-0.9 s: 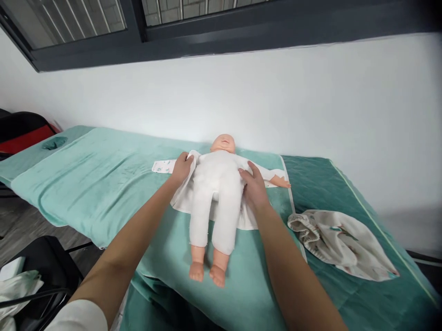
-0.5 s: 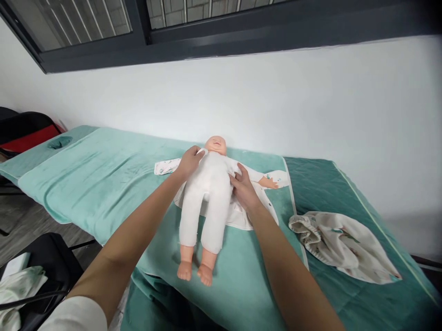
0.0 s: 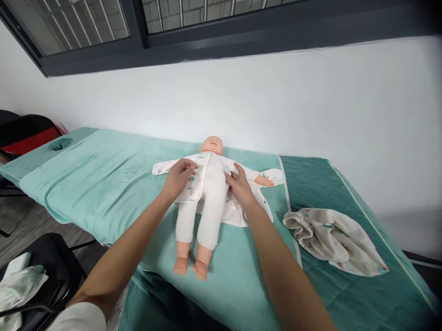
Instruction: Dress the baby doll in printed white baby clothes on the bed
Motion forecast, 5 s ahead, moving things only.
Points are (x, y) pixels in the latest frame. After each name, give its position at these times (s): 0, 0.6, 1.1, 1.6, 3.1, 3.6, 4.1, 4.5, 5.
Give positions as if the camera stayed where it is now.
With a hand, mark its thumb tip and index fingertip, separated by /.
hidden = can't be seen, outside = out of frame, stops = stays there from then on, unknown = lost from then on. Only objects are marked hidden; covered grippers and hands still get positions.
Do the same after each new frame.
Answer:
baby doll: (209, 182) (209, 182) (209, 182) (209, 182) (202, 170) (203, 170) (203, 184) stops
printed white baby jacket: (195, 178) (195, 179) (195, 179) (195, 179) (241, 186) (239, 186) (230, 176) (220, 170) (212, 171)
left hand: (196, 166)/(196, 169) (180, 204)/(181, 200) (170, 198)/(173, 197) (189, 169)/(191, 162) (237, 171)/(241, 169) (237, 171)/(239, 164) unknown
right hand: (225, 173)/(234, 163) (225, 173)/(234, 164) (225, 174)/(234, 164) (242, 170)/(242, 168) (287, 165)/(284, 171) (257, 159)/(252, 159) (220, 175)/(219, 160) (209, 186)/(206, 169) (211, 190)/(206, 187)

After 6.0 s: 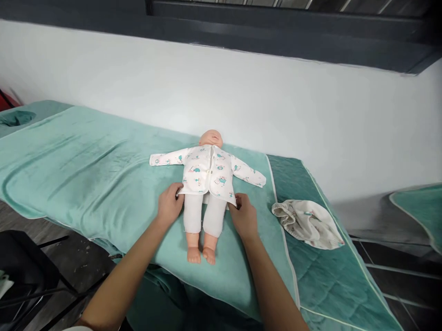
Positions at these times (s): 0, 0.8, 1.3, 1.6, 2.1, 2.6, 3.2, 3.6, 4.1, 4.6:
printed white baby jacket: (209, 172) (210, 174) (215, 170) (215, 168) (214, 169) (214, 168) (213, 165) (212, 163) (236, 176) (237, 175)
left hand: (182, 193)/(185, 189) (184, 164)/(188, 168) (199, 152)/(204, 156) (185, 146)/(190, 147) (160, 146)/(162, 144) (156, 149)/(156, 145) (187, 171)/(188, 165) (196, 180)/(197, 176) (168, 168)/(167, 169) (170, 177)/(170, 176)
right hand: (229, 200)/(232, 199) (243, 198)/(243, 187) (231, 165)/(226, 162) (243, 164)/(238, 159) (268, 170)/(268, 165) (269, 172)/(277, 168) (226, 187)/(231, 174) (222, 189)/(220, 186) (259, 189)/(258, 198) (267, 218)/(271, 210)

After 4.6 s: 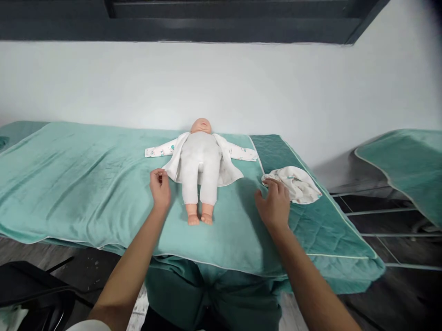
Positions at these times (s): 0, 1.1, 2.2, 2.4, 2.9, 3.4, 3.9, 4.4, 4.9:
printed white baby pants: (296, 184) (215, 236) (207, 199) (205, 198) (209, 190) (192, 198) (220, 194) (206, 200) (212, 196)
left hand: (166, 173)/(165, 172) (224, 261)/(219, 204) (216, 198)/(207, 179) (206, 176)/(194, 172) (226, 190)/(205, 153) (192, 153)/(185, 157) (223, 209)/(217, 199) (220, 210)/(221, 192) (208, 193)/(216, 181)

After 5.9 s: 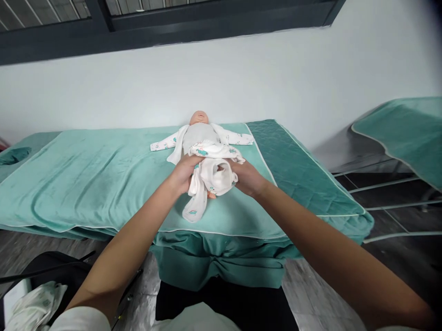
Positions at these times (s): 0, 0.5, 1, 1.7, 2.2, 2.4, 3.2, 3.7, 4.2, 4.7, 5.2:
printed white baby pants: (211, 173) (212, 180) (212, 203) (209, 196) (207, 182) (205, 176) (202, 168) (202, 164) (205, 166) stops
left hand: (213, 156)/(217, 150) (219, 170)/(216, 171) (214, 193)/(211, 191) (217, 187)/(219, 186) (206, 174)/(207, 168) (206, 164)/(205, 159) (199, 150)/(198, 151) (199, 155)/(196, 156) (206, 161)/(205, 162) (197, 152)/(202, 155) (196, 155)/(198, 157)
right hand: (221, 159)/(211, 155) (227, 167)/(218, 168) (214, 195)/(210, 189) (218, 188)/(218, 181) unknown

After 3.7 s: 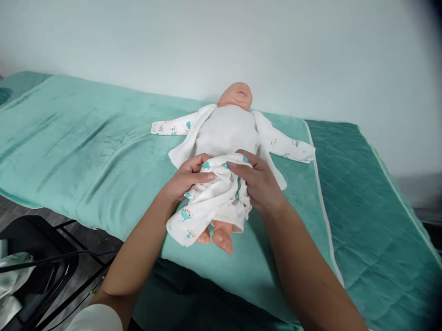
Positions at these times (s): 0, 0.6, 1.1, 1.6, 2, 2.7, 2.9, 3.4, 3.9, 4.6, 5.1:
printed white baby pants: (215, 193) (220, 196) (218, 193) (215, 200) (222, 196) (219, 199) (218, 210) (217, 252) (202, 244) (206, 220) (202, 215)
left hand: (216, 176)/(210, 171) (225, 193)/(222, 184) (214, 170)/(221, 170) (209, 174)/(213, 170) (222, 196)/(220, 191) (209, 183)/(219, 183) (210, 210)/(214, 207) (216, 267)/(220, 249) (185, 249)/(183, 231) (185, 208)/(181, 208) (180, 194)/(180, 191)

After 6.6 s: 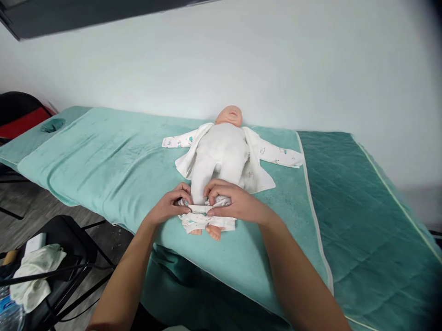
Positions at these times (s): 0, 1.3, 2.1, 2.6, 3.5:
printed white baby pants: (206, 214) (210, 190) (210, 189) (210, 185) (213, 185)
left hand: (191, 211)/(191, 206) (189, 155)/(183, 159) (201, 162)/(197, 157) (195, 150)/(189, 152) (198, 150)/(199, 155)
right hand: (208, 215)/(213, 208) (236, 169)/(241, 179) (235, 164)/(235, 165) (236, 162)/(237, 163) (241, 162)/(247, 160)

